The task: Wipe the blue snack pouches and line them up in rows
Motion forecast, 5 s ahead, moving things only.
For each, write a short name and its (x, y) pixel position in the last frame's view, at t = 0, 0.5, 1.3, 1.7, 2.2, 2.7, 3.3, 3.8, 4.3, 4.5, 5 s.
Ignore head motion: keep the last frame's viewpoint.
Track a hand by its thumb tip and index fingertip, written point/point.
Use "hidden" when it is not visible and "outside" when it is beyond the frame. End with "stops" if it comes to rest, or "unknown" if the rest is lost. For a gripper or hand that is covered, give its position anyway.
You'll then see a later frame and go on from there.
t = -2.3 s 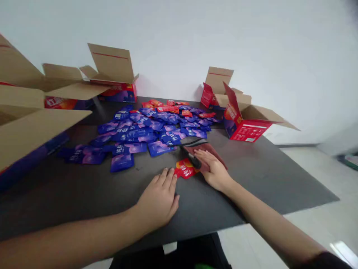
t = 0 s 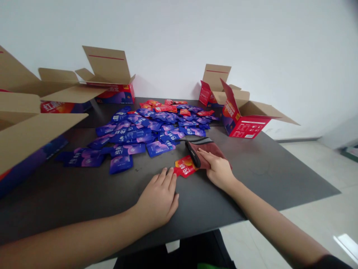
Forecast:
dark red cloth with black trim: (205, 153) (186, 169) (189, 164) (215, 148) (215, 147) (206, 159) (195, 166) (204, 155) (196, 165) (209, 156) (193, 164)
red snack pouch: (185, 167) hidden hidden (193, 162) (200, 163) (192, 177) (189, 174) (187, 171) (188, 169) stops
left hand: (177, 194)/(177, 175) (177, 195)/(177, 179) (176, 194)/(177, 180) (189, 169)/(177, 167) (187, 167)/(188, 166) (202, 193)/(188, 174) (192, 198)/(182, 183) (198, 206)/(182, 178) (199, 208)/(181, 178) (195, 204)/(183, 175) (192, 199)/(180, 180)
right hand: (207, 170)/(193, 154) (199, 183)/(180, 169) (200, 182)/(181, 171) (221, 159)/(211, 148) (222, 158)/(215, 149) (215, 172)/(199, 161) (201, 187)/(183, 174) (206, 176)/(188, 164) (202, 182)/(183, 170) (205, 174)/(188, 160) (200, 183)/(180, 173)

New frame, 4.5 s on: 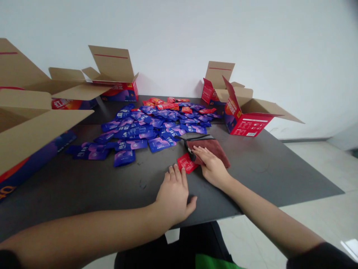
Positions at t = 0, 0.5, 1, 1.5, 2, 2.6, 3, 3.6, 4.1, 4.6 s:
dark red cloth with black trim: (208, 152) (192, 160) (205, 148) (191, 159) (204, 148) (192, 158) (222, 148) (215, 161) stops
red snack pouch: (187, 164) (187, 163) (187, 162) (187, 162) (186, 161) (187, 159) (188, 157) (181, 141) (194, 121) (193, 113)
left hand: (193, 196)/(182, 169) (190, 192)/(179, 174) (190, 192)/(180, 171) (190, 192)/(179, 174) (189, 192)/(180, 170) (189, 192)/(179, 173) (188, 185)/(179, 174) (178, 147)/(180, 143) (175, 125)/(177, 119) unknown
right hand: (203, 169)/(187, 155) (197, 177)/(178, 167) (201, 165)/(187, 150) (198, 174)/(179, 165) (201, 164)/(187, 149) (201, 173)/(183, 162) (225, 164)/(209, 150) (220, 150)/(214, 138) (203, 122)/(197, 122) (194, 117)/(193, 113)

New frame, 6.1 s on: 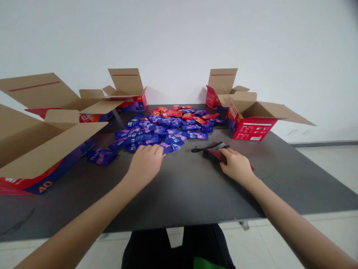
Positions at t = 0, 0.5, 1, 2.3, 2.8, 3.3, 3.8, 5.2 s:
dark red cloth with black trim: (222, 154) (219, 153) (191, 166) (199, 161) (196, 149) (199, 162) (202, 153) (199, 163)
blue snack pouch: (158, 152) (190, 169) hidden (183, 173) (190, 167) (189, 179) (189, 169) hidden
left hand: (164, 155)/(162, 154) (186, 188)/(182, 169) (188, 199)/(184, 180) (186, 199)/(185, 180) (188, 199)/(188, 180) (188, 199)/(187, 183) (188, 199)/(188, 181) (186, 198)/(185, 179)
right hand: (224, 161)/(219, 154) (224, 160)/(221, 154) (187, 180)/(181, 169) (192, 174)/(184, 162) (202, 157)/(195, 151) (197, 172)/(185, 163) (198, 170)/(187, 160) (199, 174)/(187, 162)

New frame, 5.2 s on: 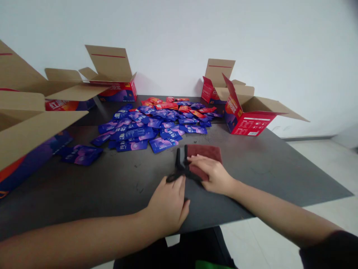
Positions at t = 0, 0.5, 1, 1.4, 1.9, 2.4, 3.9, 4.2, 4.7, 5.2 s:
dark red cloth with black trim: (200, 160) (204, 148) (195, 164) (197, 153) (198, 156) (197, 154) (199, 159) (201, 158) (208, 147) (213, 135)
blue snack pouch: hidden (191, 164) (190, 167) (190, 169) (182, 172) (188, 171) (181, 172) (185, 171) (188, 170) (190, 164)
left hand: (189, 199)/(186, 178) (189, 200)/(187, 177) (190, 200)/(187, 179) (188, 199)/(187, 179) (186, 199)/(184, 179) (187, 199)/(184, 178) (188, 198)/(184, 178) (188, 199)/(184, 178) (186, 196)/(183, 178) (184, 183)/(182, 181)
right hand: (202, 172)/(189, 160) (205, 167)/(194, 157) (202, 173)/(189, 164) (203, 171)/(189, 161) (205, 170)/(192, 166) (205, 171)/(191, 166) (209, 165)/(198, 161) (210, 162)/(200, 159) (208, 160)/(195, 153) (219, 146)/(213, 138)

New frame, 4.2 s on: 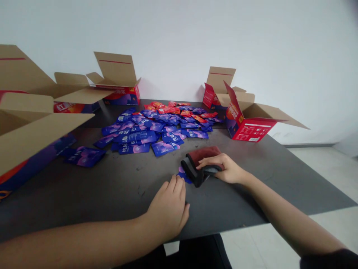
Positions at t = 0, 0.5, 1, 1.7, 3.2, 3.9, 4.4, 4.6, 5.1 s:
dark red cloth with black trim: (201, 161) (209, 151) (213, 139) (194, 158) (214, 147) (217, 149) stops
blue snack pouch: (185, 175) (189, 174) (190, 167) (191, 179) (188, 168) (188, 167) (185, 171) stops
left hand: (188, 203)/(184, 181) (186, 200)/(183, 182) (184, 186)/(182, 185) (191, 210)/(188, 187) (181, 196)/(178, 188) (182, 175)/(179, 165) (170, 179)/(174, 176) (166, 179)/(171, 172) (167, 180)/(170, 171)
right hand: (211, 165)/(200, 162) (208, 164)/(195, 156) (219, 150)/(213, 142) (200, 176)/(184, 162) (209, 155)/(209, 143) (197, 167)/(190, 158) (205, 175)/(190, 169) (205, 176)/(193, 173) (205, 174)/(195, 169)

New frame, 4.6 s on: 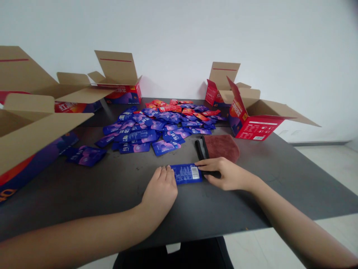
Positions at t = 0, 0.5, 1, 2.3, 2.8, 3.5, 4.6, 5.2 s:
blue snack pouch: (186, 173) (185, 172) (184, 171) (185, 169) (191, 179) (191, 184) (193, 176) (188, 175)
left hand: (167, 180)/(172, 172) (168, 180)/(171, 172) (169, 180)/(173, 171) (171, 172)/(173, 173) (191, 185)/(186, 190) (183, 158)/(181, 166) (189, 166)/(187, 171) (189, 169)/(184, 176)
right hand: (207, 178)/(195, 175) (206, 176)/(196, 170) (199, 175)/(195, 175) (194, 176)/(186, 168) (199, 171)/(195, 170) (191, 178)/(192, 185) (190, 170)/(190, 167) (189, 176)/(184, 186)

